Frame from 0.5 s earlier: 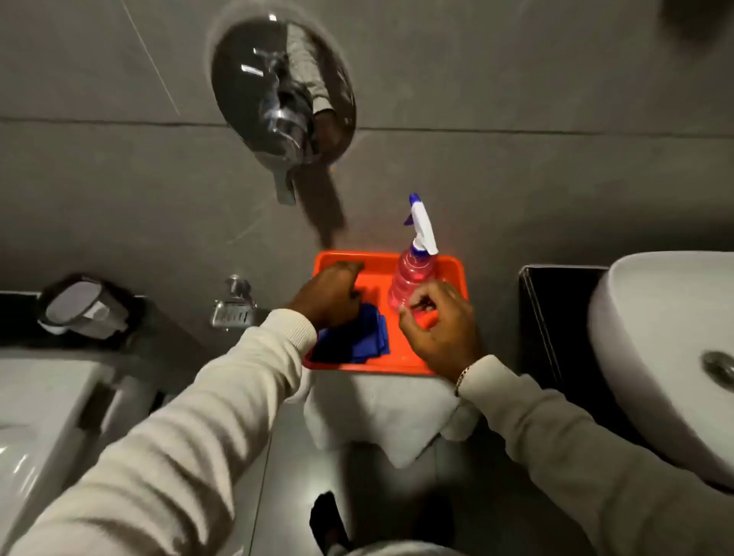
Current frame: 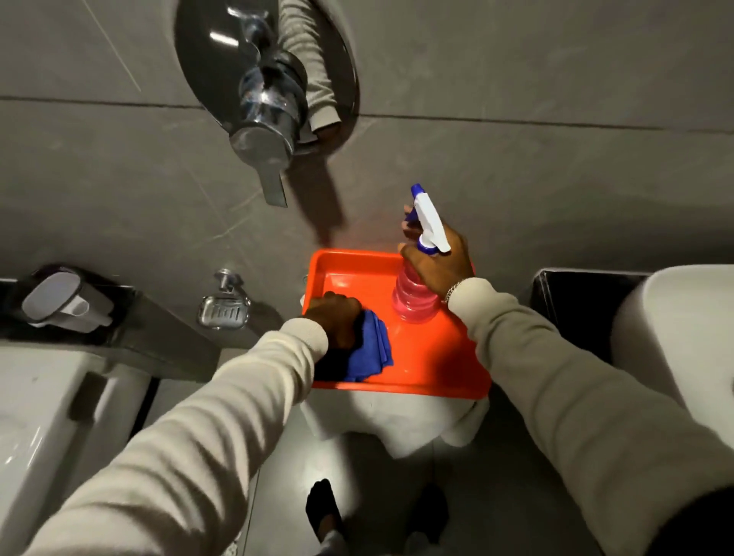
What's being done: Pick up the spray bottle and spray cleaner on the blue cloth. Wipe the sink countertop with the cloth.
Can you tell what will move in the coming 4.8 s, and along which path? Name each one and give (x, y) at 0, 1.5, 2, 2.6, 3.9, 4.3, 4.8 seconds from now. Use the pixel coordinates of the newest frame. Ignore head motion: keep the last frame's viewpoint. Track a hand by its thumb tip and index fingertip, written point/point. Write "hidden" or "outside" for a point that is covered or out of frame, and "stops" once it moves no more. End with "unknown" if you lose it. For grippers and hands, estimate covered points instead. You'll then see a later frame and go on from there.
pink spray bottle: (421, 269) (511, 368) (472, 292) (437, 289) stops
blue cloth: (358, 346) (373, 355) (368, 348) (397, 366) outside outside outside
left hand: (353, 338)/(349, 322) (360, 312)/(378, 294) (350, 311)/(366, 290) (375, 322)/(396, 303) outside outside outside
right hand: (402, 249)/(408, 217) (431, 374)/(444, 330) (456, 264)/(442, 241) (456, 286)/(494, 270) (682, 555)/(708, 521) outside/(733, 531) outside

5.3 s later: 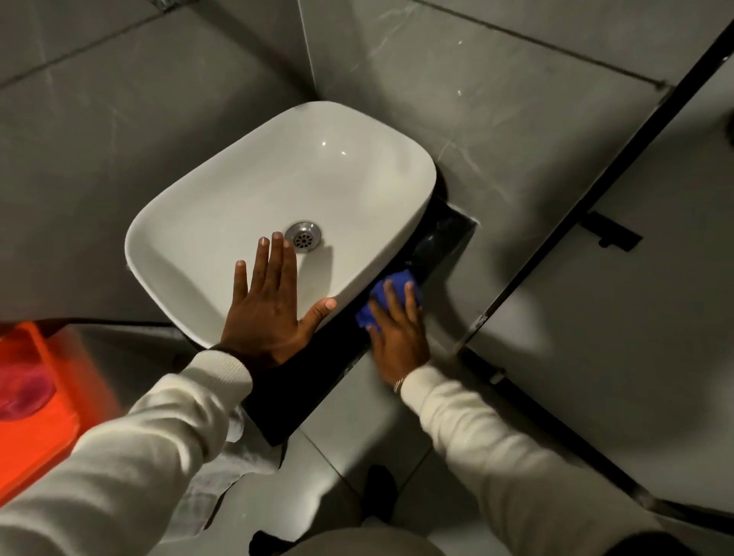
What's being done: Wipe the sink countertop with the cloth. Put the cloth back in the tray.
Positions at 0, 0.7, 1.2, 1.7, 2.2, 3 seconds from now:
blue cloth: (388, 299) (425, 252) (437, 240) (416, 267) (225, 430) outside
left hand: (328, 300)/(286, 242) (343, 282)/(295, 231) (342, 279)/(292, 232) (315, 268)/(264, 228) (125, 436)/(146, 460) outside
right hand: (373, 326)/(374, 300) (410, 273)/(416, 245) (411, 264)/(419, 233) (386, 286)/(405, 257) (210, 455)/(217, 416) outside

